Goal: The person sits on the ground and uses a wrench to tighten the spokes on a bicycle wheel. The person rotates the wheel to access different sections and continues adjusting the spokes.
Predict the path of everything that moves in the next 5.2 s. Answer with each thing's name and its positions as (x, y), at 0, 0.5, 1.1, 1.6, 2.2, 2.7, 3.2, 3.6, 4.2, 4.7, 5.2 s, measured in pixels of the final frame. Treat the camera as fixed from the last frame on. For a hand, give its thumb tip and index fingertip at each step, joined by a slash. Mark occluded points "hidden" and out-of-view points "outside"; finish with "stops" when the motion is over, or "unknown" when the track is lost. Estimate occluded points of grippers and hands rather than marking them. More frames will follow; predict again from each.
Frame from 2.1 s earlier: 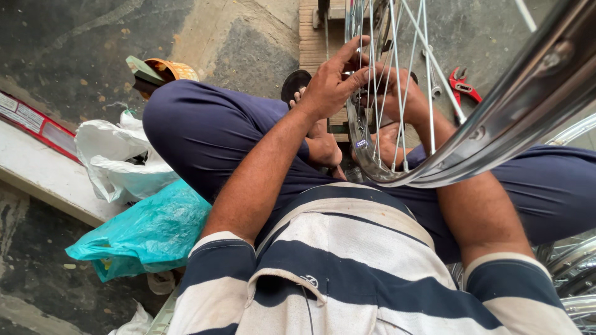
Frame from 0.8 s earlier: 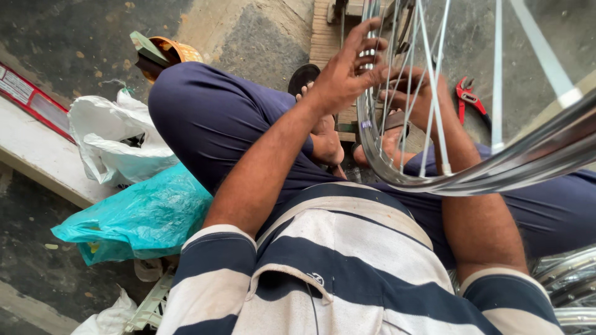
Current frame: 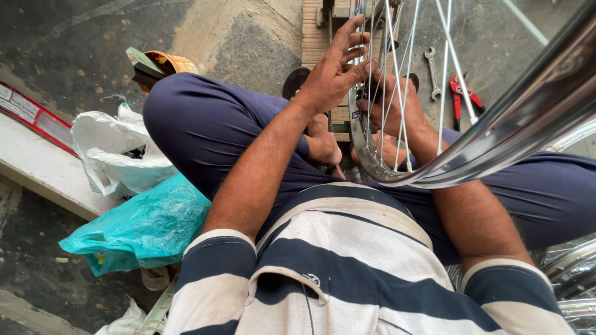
chrome spoked bicycle wheel: (442, 88) (449, 89) (444, 87) (439, 86) (442, 65) (465, 53) (468, 56) (467, 55) (466, 69) (451, 86) (451, 90)
small metal spoke wrench: (363, 93) (393, 56) (393, 50) (388, 50) (372, 84) (373, 81) (375, 82) (377, 77) (369, 88) stops
left hand: (372, 69)/(358, 19) (408, 188)/(397, 163) (352, 152)/(354, 140) (360, 163)/(356, 150) (356, 44)/(351, 25) (383, 55)/(377, 19) (384, 53)/(379, 18) (381, 55)/(376, 20) (380, 64)/(375, 28) (372, 67)/(366, 32) (370, 67)/(364, 30)
right hand: (356, 104)/(360, 80) (382, 81)/(390, 61) (390, 70)/(403, 52) (383, 73)/(396, 54) (376, 95)/(376, 74) (364, 92)/(377, 77) (367, 94)/(370, 79) (375, 85)/(373, 70) (363, 99)/(377, 88) (368, 94)/(370, 76) (358, 100)/(368, 77)

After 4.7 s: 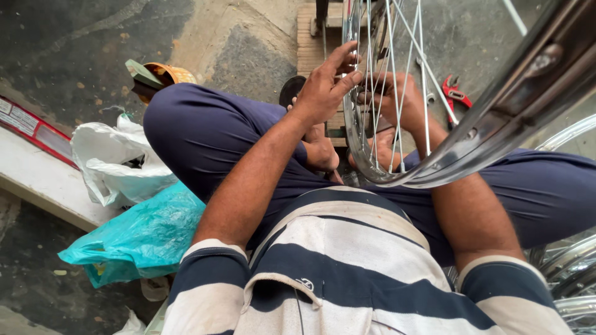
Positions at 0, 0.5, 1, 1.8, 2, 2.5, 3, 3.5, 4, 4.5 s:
small metal spoke wrench: (361, 93) (358, 95) (356, 99) (355, 107) (351, 108) (350, 116) (366, 93) (363, 98) (362, 97) (357, 104)
left hand: (361, 74)/(354, 41) (359, 74)/(353, 39) (361, 77)/(355, 42) (358, 77)/(353, 41) (359, 76)/(353, 41) (361, 79)/(354, 43) (365, 85)/(359, 50) (364, 88)/(360, 55) stops
right hand: (358, 100)/(360, 83) (348, 106)/(357, 84) (354, 104)/(353, 83) (355, 117)/(351, 103) (348, 116)/(353, 103) (352, 125)/(360, 114) (375, 96)/(367, 86) (361, 104)/(362, 92) (358, 106)/(359, 91) (355, 114)/(355, 97)

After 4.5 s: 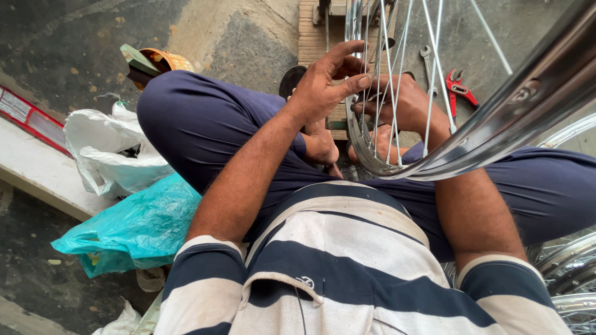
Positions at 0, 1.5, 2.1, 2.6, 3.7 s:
left hand: (367, 83)/(364, 47) (368, 86)/(367, 50) (368, 86)/(367, 53) (384, 135)/(380, 111) (349, 151)/(351, 138)
right hand: (358, 109)/(359, 91) (369, 96)/(364, 79) (360, 104)/(355, 79) (363, 89)/(366, 76) (394, 63)/(398, 63)

